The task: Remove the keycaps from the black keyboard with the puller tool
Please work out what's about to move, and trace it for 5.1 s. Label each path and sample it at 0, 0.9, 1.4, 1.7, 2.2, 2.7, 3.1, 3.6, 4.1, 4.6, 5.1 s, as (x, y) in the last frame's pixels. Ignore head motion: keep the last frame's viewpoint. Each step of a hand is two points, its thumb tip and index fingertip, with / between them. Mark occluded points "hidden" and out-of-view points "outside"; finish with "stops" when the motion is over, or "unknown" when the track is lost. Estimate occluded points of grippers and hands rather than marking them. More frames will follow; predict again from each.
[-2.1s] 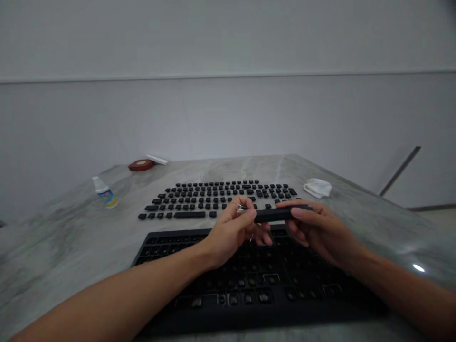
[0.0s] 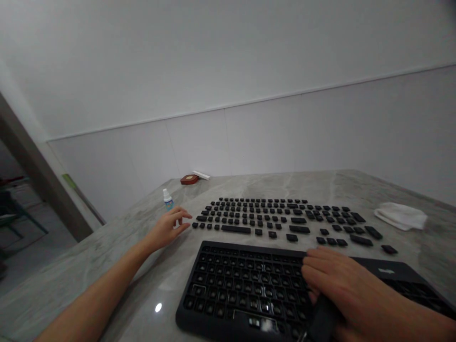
black keycap puller tool: (322, 318) (307, 293) (303, 292) (302, 292) (302, 294) (301, 293) (301, 293) (300, 293) (298, 292) (295, 289) (294, 272)
black keycap: (195, 225) (197, 286) (190, 305) (192, 305) (190, 302) (190, 302) (190, 303) (191, 305) (191, 307) (190, 305) (189, 303)
left hand: (189, 225)/(193, 222) (197, 288)/(193, 289) (190, 315)/(186, 306) (190, 318)/(193, 308) (184, 314)/(192, 301) (188, 314)/(190, 306) (188, 312)/(190, 307) (189, 315)/(191, 310) (196, 313)/(185, 312) (183, 299)/(181, 299) (203, 298)/(191, 273)
right hand: (330, 313)/(316, 309) (293, 281)/(311, 298) (291, 280)/(309, 298) (290, 278)/(309, 297) (292, 279)/(308, 297) (291, 278)/(308, 298) (291, 281)/(307, 297) (292, 281)/(306, 297) (292, 279)/(306, 295) (294, 283)/(303, 294) (286, 275)/(295, 278)

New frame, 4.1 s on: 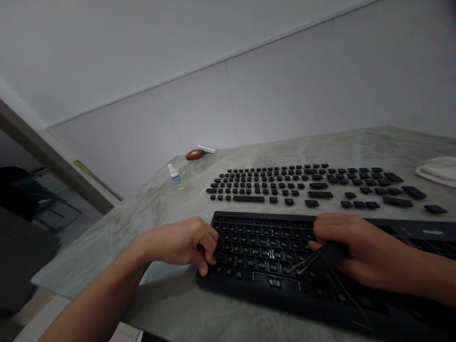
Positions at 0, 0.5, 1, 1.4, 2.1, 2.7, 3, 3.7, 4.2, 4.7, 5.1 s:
black keycap puller tool: (330, 256) (325, 254) (327, 236) (315, 243) (300, 247) (174, 217) (181, 221) (166, 236) stops
black keycap: (213, 197) (213, 197) (213, 197) (213, 197) (213, 197) (213, 197) (213, 197) (213, 197) (213, 197) (211, 199) (213, 241)
left hand: (216, 275)/(205, 275) (202, 263)/(199, 264) (221, 262)/(207, 241) (297, 297)/(284, 216) (260, 246)/(282, 236) (171, 202)/(169, 205) (183, 201)/(189, 199) (194, 210)/(197, 197) (208, 199)/(212, 195) (212, 201)/(214, 204) (214, 245)/(210, 244)
right hand: (315, 243)/(331, 257) (317, 246)/(328, 256) (308, 239)/(318, 241) (295, 249)/(296, 241) (303, 256)/(286, 237) (311, 246)/(297, 241) (310, 243)/(298, 247) (313, 253)/(300, 257) (313, 250)/(299, 257) (311, 246)/(300, 256) (302, 265)/(294, 274)

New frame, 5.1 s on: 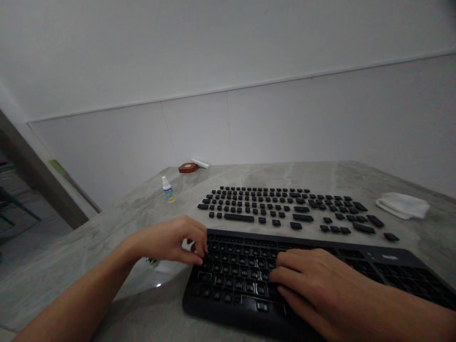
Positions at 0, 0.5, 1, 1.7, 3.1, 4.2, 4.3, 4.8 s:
black keycap: (204, 259) (209, 294) (210, 291) (211, 293) (209, 289) (208, 291) (208, 290) (204, 281)
left hand: (205, 264)/(200, 263) (207, 301)/(198, 300) (208, 298)/(212, 297) (213, 305)/(209, 300) (204, 301)/(212, 292) (213, 307)/(207, 301) (213, 305)/(206, 300) (207, 291)/(206, 290)
right hand: (287, 286)/(280, 296) (252, 299)/(249, 302) (255, 300)/(250, 302) (256, 301)/(251, 303) (256, 299)/(250, 301) outside/(225, 330) outside/(227, 330) outside/(227, 317)

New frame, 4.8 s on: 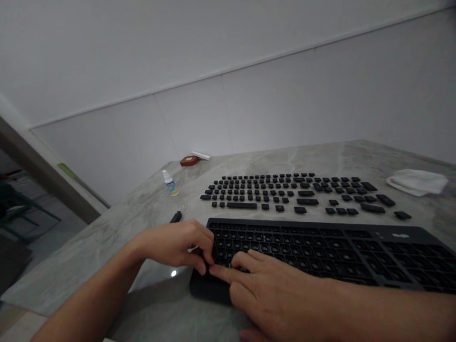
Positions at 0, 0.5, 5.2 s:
left hand: (211, 277)/(210, 275) (214, 290)/(210, 275) (203, 194)/(208, 196)
right hand: outside/(232, 300) outside/(240, 309) unknown

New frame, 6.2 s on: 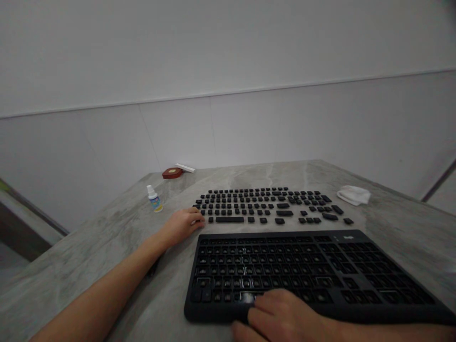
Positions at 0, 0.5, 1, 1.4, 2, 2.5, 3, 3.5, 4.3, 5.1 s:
black keycap: (202, 220) (197, 224) (202, 222) (206, 222) (210, 218) (211, 218) (223, 274) (217, 285) (218, 283) (220, 281)
left hand: (202, 223)/(204, 224) (195, 224)/(201, 224) (205, 223)/(207, 225) (212, 224)/(210, 226) (216, 219)/(212, 220) (215, 220)/(213, 220) (224, 282)/(217, 285) (217, 292)/(213, 295) (215, 293)/(220, 287) (213, 289)/(211, 293)

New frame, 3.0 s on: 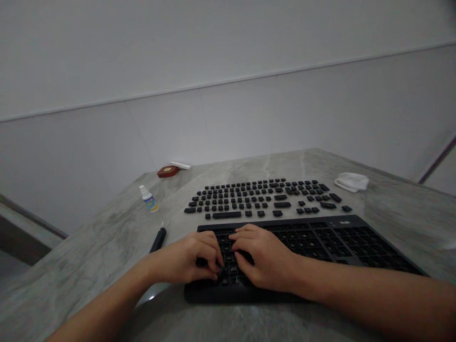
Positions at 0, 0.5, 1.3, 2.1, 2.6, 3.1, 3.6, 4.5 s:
black keycap: (219, 272) (213, 283) (214, 280) (216, 279) (215, 277) (215, 281) (215, 277) (213, 273)
left hand: (221, 279)/(214, 282) (215, 289)/(211, 292) (213, 290)/(218, 283) (211, 286)/(208, 291) (211, 281)/(206, 283) (212, 287)/(212, 284) (213, 285)/(214, 279) (212, 283)/(212, 275)
right hand: (237, 255)/(231, 256) (235, 278)/(228, 280) (236, 299)/(220, 295) (236, 285)/(223, 283) (236, 293)/(217, 286) (236, 295)/(219, 288) (236, 290)/(217, 281) (237, 275)/(223, 265)

